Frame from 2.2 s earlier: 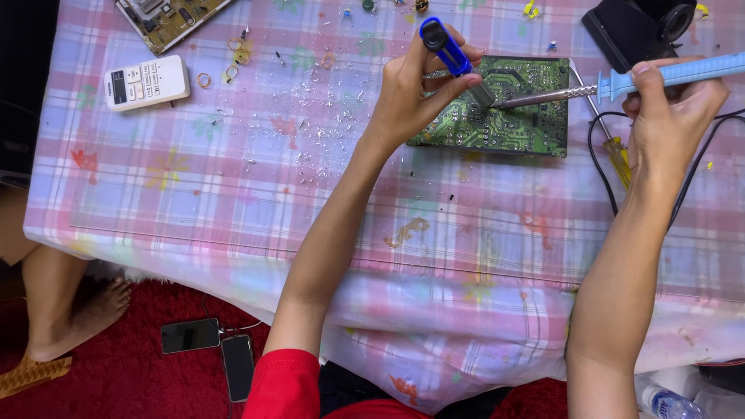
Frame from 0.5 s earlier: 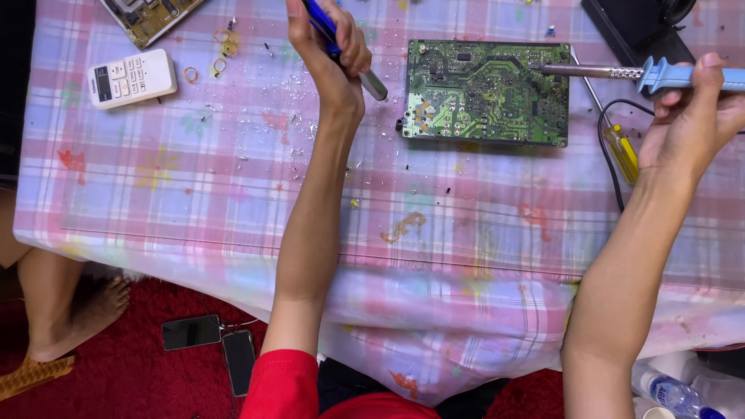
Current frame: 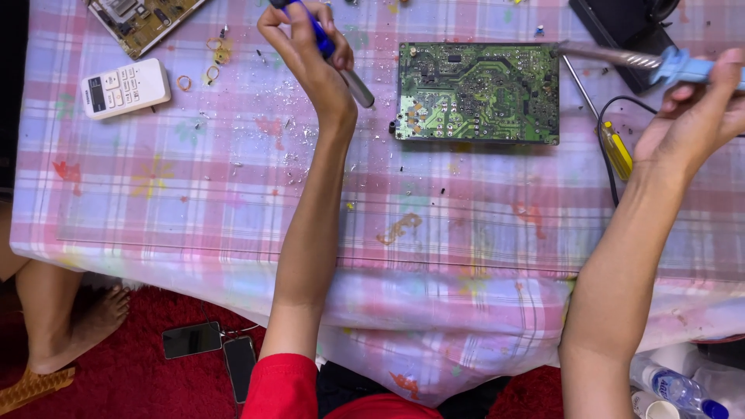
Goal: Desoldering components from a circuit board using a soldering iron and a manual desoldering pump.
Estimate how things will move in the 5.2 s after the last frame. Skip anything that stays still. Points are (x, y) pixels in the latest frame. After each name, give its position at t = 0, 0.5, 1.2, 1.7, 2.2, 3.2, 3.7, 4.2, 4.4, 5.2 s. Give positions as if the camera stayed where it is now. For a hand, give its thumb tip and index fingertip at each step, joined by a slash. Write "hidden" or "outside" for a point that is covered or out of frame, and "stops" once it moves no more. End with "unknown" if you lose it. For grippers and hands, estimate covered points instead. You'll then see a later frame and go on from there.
blue and silver desoldering pump: (331, 54) (372, 39) (366, 43) (318, 54) (370, 65) (361, 38) (357, 48) outside outside (386, 17)
soldering iron with light blue handle: (680, 68) (741, 57) (721, 51) (689, 33) stops
copper wire with coiled end: (397, 0) (397, 0) (397, 0) (397, 0) (397, 0) (397, 0) (416, 14) (436, 29) (444, 35) (440, 78)
left hand: (297, 14)/(299, 17) (339, 8)/(357, 3) (340, 15)/(362, 9) (284, 24)/(306, 16) (345, 21)/(364, 17) outside outside outside outside outside
right hand: (731, 60)/(720, 71) outside/(742, 99) (726, 62)/(732, 70) (631, 99)/(625, 122) (582, 131)/(582, 147) (576, 82)/(575, 59) (380, 16)/(373, 7) outside outside (468, 84)/(464, 82)

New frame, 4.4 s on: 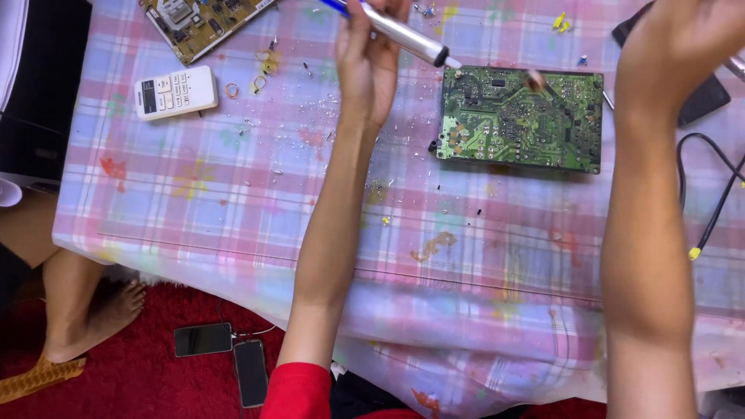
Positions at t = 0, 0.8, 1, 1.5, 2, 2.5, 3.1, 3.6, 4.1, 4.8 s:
blue and silver desoldering pump: (383, 23) (445, 46) (449, 48) (449, 49) (436, 41) (408, 24) (415, 29) (437, 38) (430, 33) (443, 43)
copper wire with coiled end: (538, 80) (515, 122) (515, 119) (519, 109) (521, 96) (528, 79) (522, 88) (527, 104) (541, 100) (534, 117)
left hand: (352, 8)/outside (421, 24)/(452, 28) (423, 27)/(449, 19) (422, 27)/(445, 28) (412, 26)/(418, 19) (392, 17)/outside (401, 18)/outside (431, 26)/(419, 2) (427, 24)/outside (441, 33)/(425, 13)
right hand: outside/(608, 4) (534, 120)/(532, 118) (533, 124)/(537, 122) (536, 113)/(538, 109) (513, 106)/(547, 85) (540, 96)/(541, 80) (529, 108)/(538, 90) (530, 103)/(531, 102) (542, 95)/(564, 102) (546, 98)/(560, 114)

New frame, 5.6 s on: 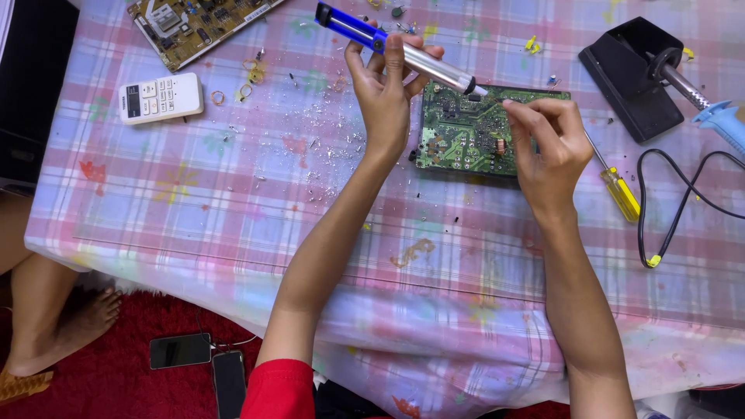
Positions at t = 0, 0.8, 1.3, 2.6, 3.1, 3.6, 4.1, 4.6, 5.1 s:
blue and silver desoldering pump: (399, 51) (418, 63) (422, 66) (420, 64) (417, 59) (430, 76) (375, 43) (361, 45) (537, 63)
copper wire with coiled end: (502, 126) (526, 109) (537, 109) (528, 113) (534, 112) (570, 90) (631, 71) (395, 25) (395, 25)
left hand: (392, 41)/(379, 29) (407, 51)/(398, 44) (407, 54)/(399, 51) (412, 53)/(396, 42) (409, 51)/(393, 34) (415, 49)/(442, 46) (399, 46)/(389, 32) (382, 33)/(366, 18) (499, 115)/(501, 85)
right hand: (515, 108)/(508, 102) (529, 105)/(541, 109) (541, 105)/(558, 108) (531, 114)/(533, 113) (539, 107)/(539, 109) (584, 95)/(580, 97) (639, 86)/(632, 84) outside (579, 17)/(555, 18)

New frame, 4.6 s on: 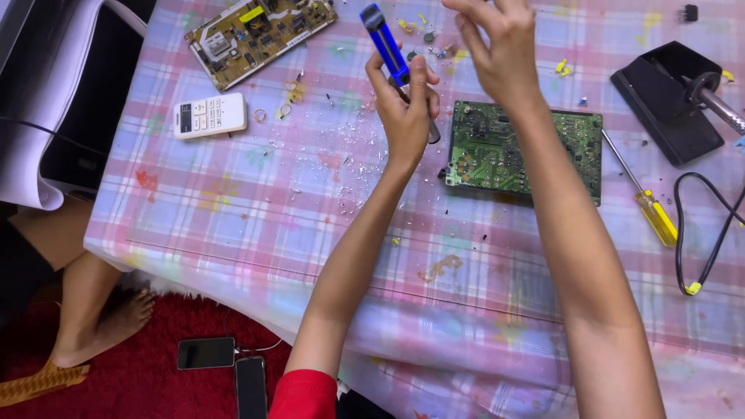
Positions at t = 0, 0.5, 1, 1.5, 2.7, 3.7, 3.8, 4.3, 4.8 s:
blue and silver desoldering pump: (399, 72) (570, 89) (586, 103) (572, 98) (582, 113) (426, 60) (419, 58) (413, 68) (418, 71)
left hand: (420, 62)/(405, 47) (530, 137)/(533, 108) (543, 153)/(548, 142) (541, 148)/(551, 146) (547, 156)/(552, 164) (466, 85)/(458, 61) (460, 82)/(445, 56) (452, 89)/(424, 56) (459, 90)/(436, 63)
right hand: (458, 14)/(448, 3) (614, 49)/(589, 49) (639, 56)/(640, 22) (603, 56)/(597, 47) (621, 65)/(626, 38) (692, 151)/(701, 146) (717, 170)/(728, 170) outside outside

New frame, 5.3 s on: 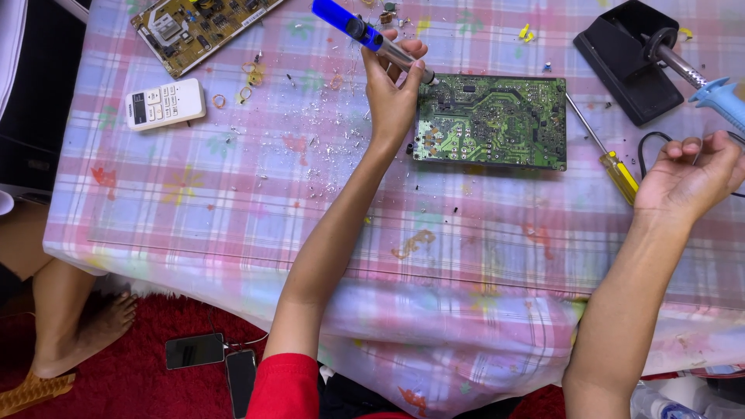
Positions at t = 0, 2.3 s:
soldering iron with light blue handle: (711, 92) (736, 83)
left hand: (420, 62)/(395, 34) (387, 39)/(394, 25)
right hand: (715, 137)/(722, 145) outside/(734, 130)

